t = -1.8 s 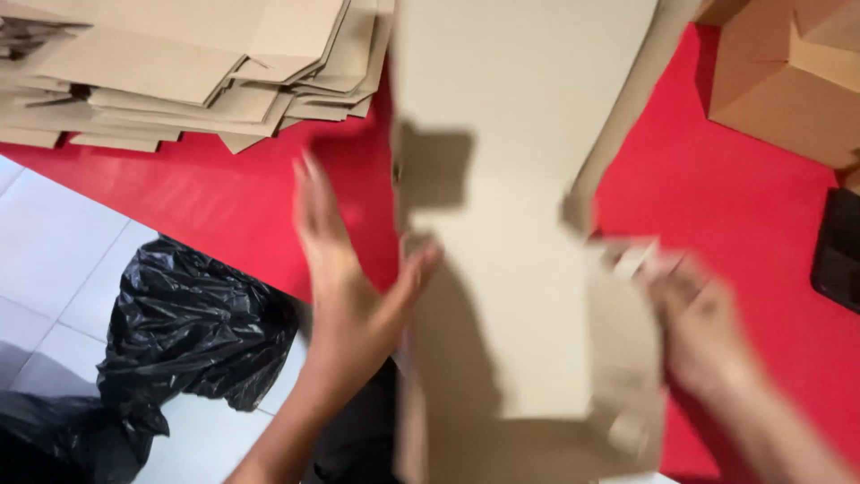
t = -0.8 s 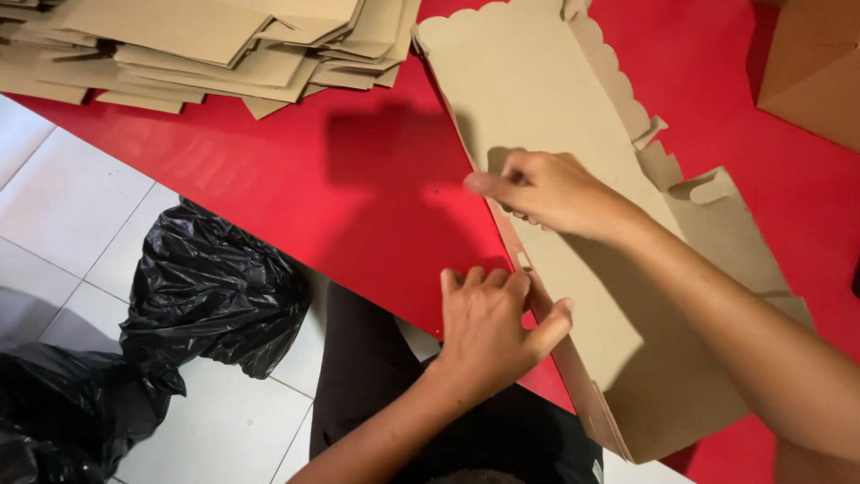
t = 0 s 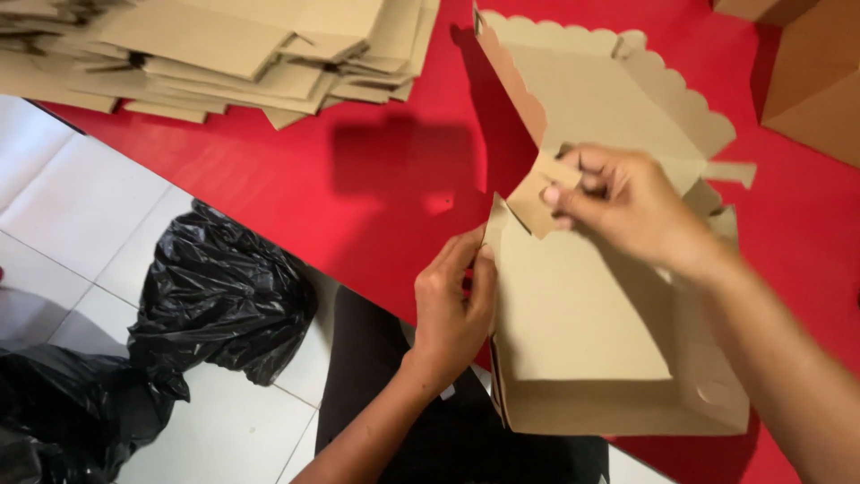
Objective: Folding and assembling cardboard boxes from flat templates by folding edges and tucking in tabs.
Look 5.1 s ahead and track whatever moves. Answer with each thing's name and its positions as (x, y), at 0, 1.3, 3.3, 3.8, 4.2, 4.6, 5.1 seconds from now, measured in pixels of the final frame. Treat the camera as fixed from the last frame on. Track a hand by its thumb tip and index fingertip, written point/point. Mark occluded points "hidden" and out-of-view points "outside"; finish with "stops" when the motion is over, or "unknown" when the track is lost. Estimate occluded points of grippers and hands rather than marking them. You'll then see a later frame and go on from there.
brown cardboard box with scalloped lid: (605, 249) (587, 243) (558, 259) (570, 212) (542, 118) (507, 155) (482, 161)
left hand: (484, 252)/(498, 230) (464, 246)/(467, 231) (466, 199)/(433, 226) (520, 66)/(569, 48) outside (515, 242)/(487, 224) (496, 200)/(521, 201)
right hand: (545, 202)/(547, 203) (517, 225)/(512, 184) (590, 206)/(617, 192) (636, 53)/(617, 16) unknown

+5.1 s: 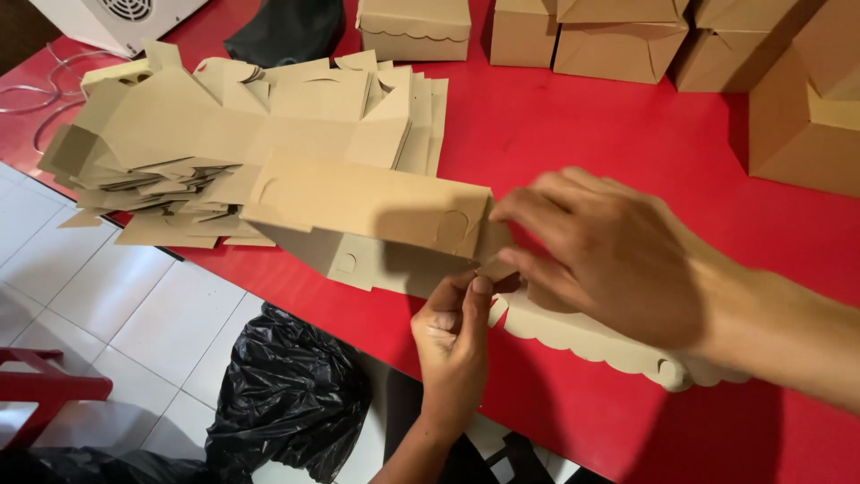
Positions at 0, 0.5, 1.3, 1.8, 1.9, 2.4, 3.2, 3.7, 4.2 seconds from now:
brown cardboard box with scalloped lid: (464, 255) (456, 261) (475, 267) (478, 272) (477, 271) (470, 267) (472, 264) (506, 274) (498, 261)
left hand: (479, 281)/(502, 279) (453, 281)/(482, 295) (475, 270)/(497, 277) (505, 284)/(522, 307) (499, 284)/(511, 315) (489, 274)/(495, 253) (462, 274)/(477, 270) (488, 279)/(492, 299) (486, 250)/(503, 258)
right hand: (506, 260)/(503, 221) (513, 249)/(508, 267) (536, 263)/(551, 251) (541, 298)/(527, 257) (534, 307)/(522, 263) (529, 290)/(526, 257) (550, 297)/(542, 253) (550, 298)/(567, 240) (610, 340)/(579, 304)

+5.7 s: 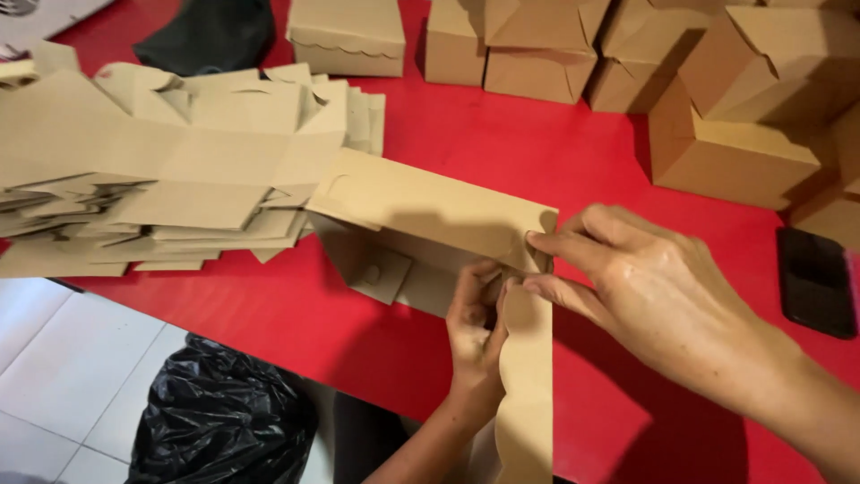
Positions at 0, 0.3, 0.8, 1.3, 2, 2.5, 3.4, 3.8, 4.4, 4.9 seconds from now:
brown cardboard box with scalloped lid: (490, 276) (500, 268) (495, 270) (507, 271) (518, 287) (522, 284) (546, 299) (529, 291) (527, 276) (593, 265)
left hand: (512, 285)/(512, 274) (527, 280)/(515, 259) (546, 287)/(529, 275) (553, 324)/(543, 275) (564, 306)/(511, 328) (544, 279)/(537, 252) (577, 269)/(601, 273) (568, 266)/(575, 290) (533, 186)/(548, 233) (538, 174)/(540, 179)
right hand: (540, 292)/(536, 232) (556, 253)/(554, 236) (559, 259)/(550, 254) (569, 266)/(580, 271) (581, 298)/(564, 283) (597, 291)/(567, 258) (638, 289)/(600, 258) (625, 316)/(614, 255) (657, 417)/(651, 381) (717, 381)/(690, 339)

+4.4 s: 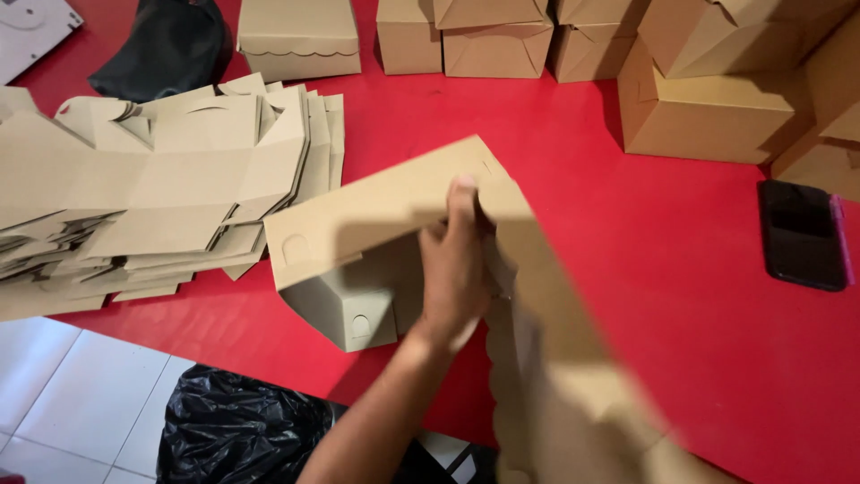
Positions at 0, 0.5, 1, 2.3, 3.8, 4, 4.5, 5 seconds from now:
brown cardboard box with scalloped lid: (470, 276) (552, 251) (534, 266) (542, 255) (536, 256) (533, 257) (528, 252) (522, 251)
left hand: (464, 183)/(488, 228) (491, 163)/(494, 168) (478, 182)/(528, 214) (554, 351)/(544, 339) (557, 340)/(550, 340) (550, 331)/(535, 352) (551, 326)/(532, 344) (554, 339)/(537, 352)
right hand: (644, 394)/(636, 359) (681, 360)/(656, 317) (586, 315)/(590, 303) (605, 334)/(594, 326) (583, 350)/(583, 344) (590, 362)/(588, 338) (579, 358)/(576, 334) (560, 327)/(572, 317)

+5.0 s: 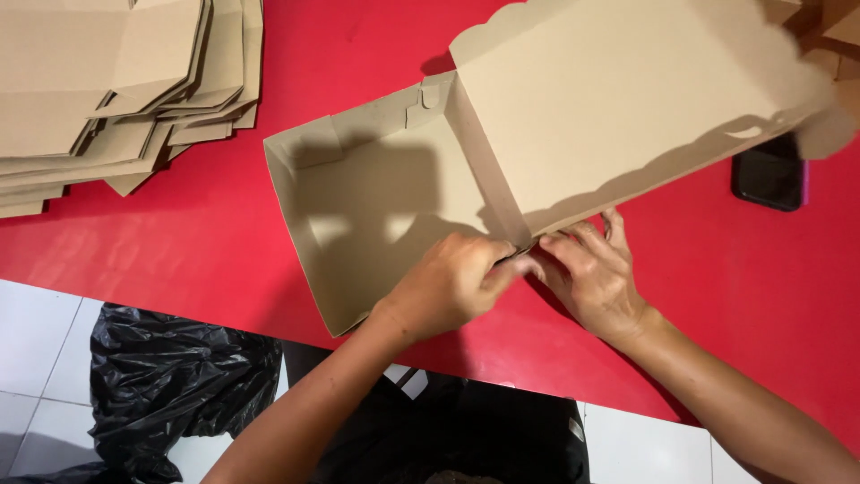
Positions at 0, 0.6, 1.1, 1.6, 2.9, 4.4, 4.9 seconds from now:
brown cardboard box with scalloped lid: (490, 161) (492, 152) (465, 151) (467, 153) (374, 189) (368, 173) (358, 155)
left hand: (522, 265)/(501, 278) (500, 281)/(507, 270) (497, 269)/(503, 278) (496, 264)/(504, 273) (454, 216)/(474, 191) (360, 300)/(365, 301) (339, 291)/(344, 289)
right hand: (526, 251)/(542, 240) (594, 181)/(678, 147) (545, 206)/(604, 142) (535, 199)/(581, 161) (504, 263)/(494, 171) (389, 283)/(392, 285) (384, 292)/(384, 283)

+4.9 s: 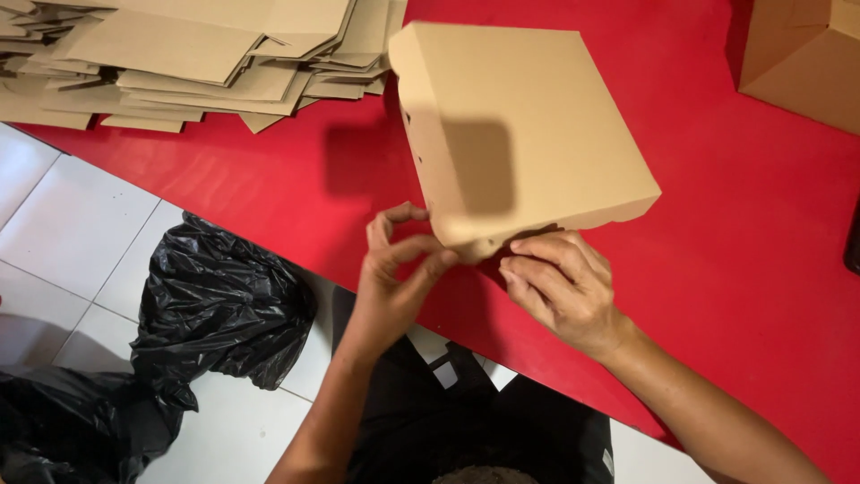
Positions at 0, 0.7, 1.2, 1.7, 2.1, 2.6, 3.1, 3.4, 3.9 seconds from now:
brown cardboard box with scalloped lid: (511, 134) (505, 137) (497, 137) (499, 141) (510, 145) (507, 151) (524, 140) (530, 142) (542, 145)
left hand: (455, 260)/(455, 260) (461, 261)/(462, 269) (448, 261)/(452, 267) (479, 271)/(480, 274) (482, 270)/(485, 283) (528, 266)/(522, 282) (534, 251)/(525, 255) (543, 253)/(527, 264) (547, 268)/(528, 264)
right hand: (504, 271)/(502, 262) (497, 261)/(498, 257) (492, 266)/(492, 262) (495, 264)/(496, 260) (492, 273)/(493, 273) (536, 263)/(547, 262) (561, 244)/(571, 251) (556, 257)/(566, 257) (580, 266)/(585, 268)

